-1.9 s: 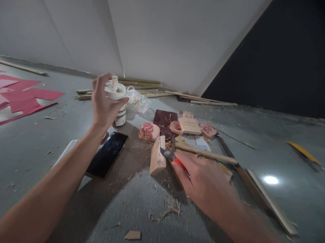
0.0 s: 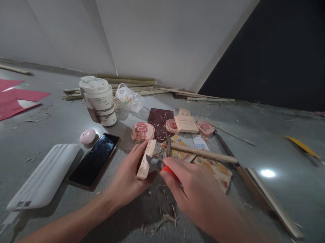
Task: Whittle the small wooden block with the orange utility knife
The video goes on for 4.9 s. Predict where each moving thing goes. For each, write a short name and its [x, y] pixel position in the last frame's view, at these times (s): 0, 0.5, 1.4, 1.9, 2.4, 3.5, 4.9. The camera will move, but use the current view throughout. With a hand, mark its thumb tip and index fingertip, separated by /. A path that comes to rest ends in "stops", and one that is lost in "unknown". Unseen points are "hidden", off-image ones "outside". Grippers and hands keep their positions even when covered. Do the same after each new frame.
small wooden block: [146, 159] [141, 160] [143, 151] [143, 150] [144, 151] [146, 161] [146, 165]
orange utility knife: [167, 169] [159, 182] [160, 174] [161, 172] [163, 167] [166, 166] [177, 163]
left hand: [156, 172]/[156, 141] [153, 174]/[153, 142] [147, 169]/[153, 147] [147, 168]/[155, 149] [145, 169]/[154, 149] [153, 183]/[149, 150] [144, 164]/[138, 151]
right hand: [165, 171]/[169, 180] [157, 184]/[154, 184] [159, 177]/[155, 174] [159, 175]/[158, 175] [161, 172]/[165, 175] [164, 169]/[161, 167] [165, 163]/[171, 171]

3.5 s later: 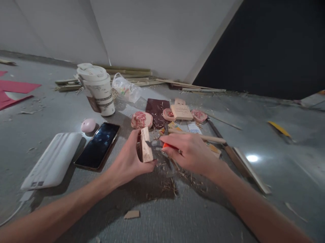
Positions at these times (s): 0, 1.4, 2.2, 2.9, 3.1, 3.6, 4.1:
small wooden block: [146, 145] [147, 148] [152, 159] [146, 171] [144, 172] [143, 173] [142, 175]
orange utility knife: [166, 146] [176, 141] [173, 144] [168, 149] [167, 152] [165, 158] [165, 159]
left hand: [155, 160]/[150, 134] [147, 144]/[140, 135] [152, 161]/[153, 150] [157, 158]/[163, 152] [157, 158]/[158, 158] [159, 163]/[150, 162] [160, 161]/[151, 164]
right hand: [164, 148]/[161, 147] [165, 142]/[171, 148] [162, 146]/[160, 144] [161, 154]/[164, 154] [163, 155]/[167, 160] [164, 161]/[164, 162] [164, 161]/[164, 164]

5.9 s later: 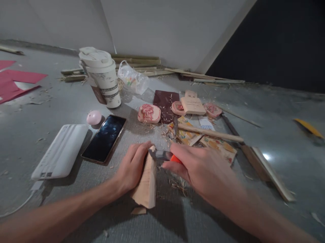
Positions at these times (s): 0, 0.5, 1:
orange utility knife: [174, 158] [195, 127] [177, 161]
right hand: [163, 164]/[179, 164] [186, 132]/[196, 136] [171, 170]/[181, 167]

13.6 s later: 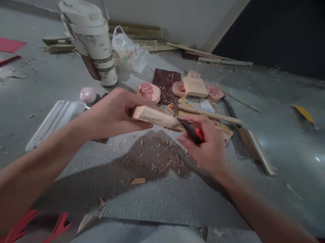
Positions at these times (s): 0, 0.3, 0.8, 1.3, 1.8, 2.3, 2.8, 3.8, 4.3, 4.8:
small wooden block: [155, 117] [155, 137] [159, 132] [157, 138] [163, 148] [161, 141] [159, 140] [153, 126] [156, 133] [157, 133]
orange utility knife: [195, 133] [194, 134] [198, 131] [196, 132] [195, 131] [191, 132] [188, 135] [215, 115] [210, 116] [221, 110]
small wooden-handled hammer: [207, 114] [207, 114] [207, 114] [207, 114] [207, 114] [207, 114] [207, 114] [207, 114] [206, 111] [216, 102]
left hand: [154, 124]/[161, 117] [154, 139]/[169, 134] [161, 140]/[168, 134] [161, 146]/[178, 137] [159, 176]/[181, 126] [157, 161]/[172, 116] [159, 158]/[165, 121] [159, 142]/[156, 111] [160, 150]/[160, 118] [160, 151]/[161, 119]
right hand: [178, 134]/[180, 123] [175, 135]/[174, 136] [182, 131]/[180, 130] [182, 132]/[178, 132] [182, 133]/[175, 132] [188, 133]/[182, 134] [186, 137]/[182, 135] [204, 115]/[209, 116] [208, 116]/[206, 116] [219, 109]/[218, 107]

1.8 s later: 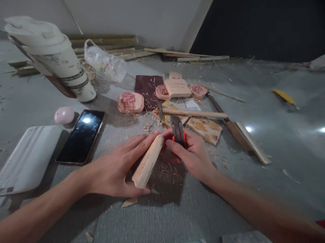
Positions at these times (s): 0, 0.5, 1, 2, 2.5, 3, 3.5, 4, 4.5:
small wooden block: [148, 161] [146, 154] [145, 151] [137, 137] [142, 145] [142, 144] [143, 145] [142, 142] [139, 138]
orange utility knife: [179, 137] [176, 138] [175, 140] [200, 114] [196, 115] [206, 107] [213, 103] [188, 119] [178, 144]
small wooden-handled hammer: [193, 113] [193, 113] [193, 113] [193, 113] [188, 112] [198, 102] [211, 103] [218, 105] [218, 105]
yellow floral-patterned packet: [170, 113] [170, 113] [170, 113] [170, 113] [170, 113] [170, 113] [170, 113] [169, 114] [160, 119]
left hand: [149, 193]/[162, 135] [146, 175]/[153, 124] [148, 171]/[149, 130] [146, 154]/[138, 121] [149, 162]/[144, 127] [149, 163]/[145, 128] [150, 163]/[146, 129] [149, 158]/[144, 125] [148, 154]/[140, 120]
right hand: [165, 141]/[160, 141] [172, 140]/[169, 141] [172, 144]/[170, 141] [190, 115]/[195, 116] [194, 115]/[193, 115] [203, 107]/[202, 105] [211, 103]/[210, 106] [186, 120]/[181, 114] [175, 142]/[175, 141]

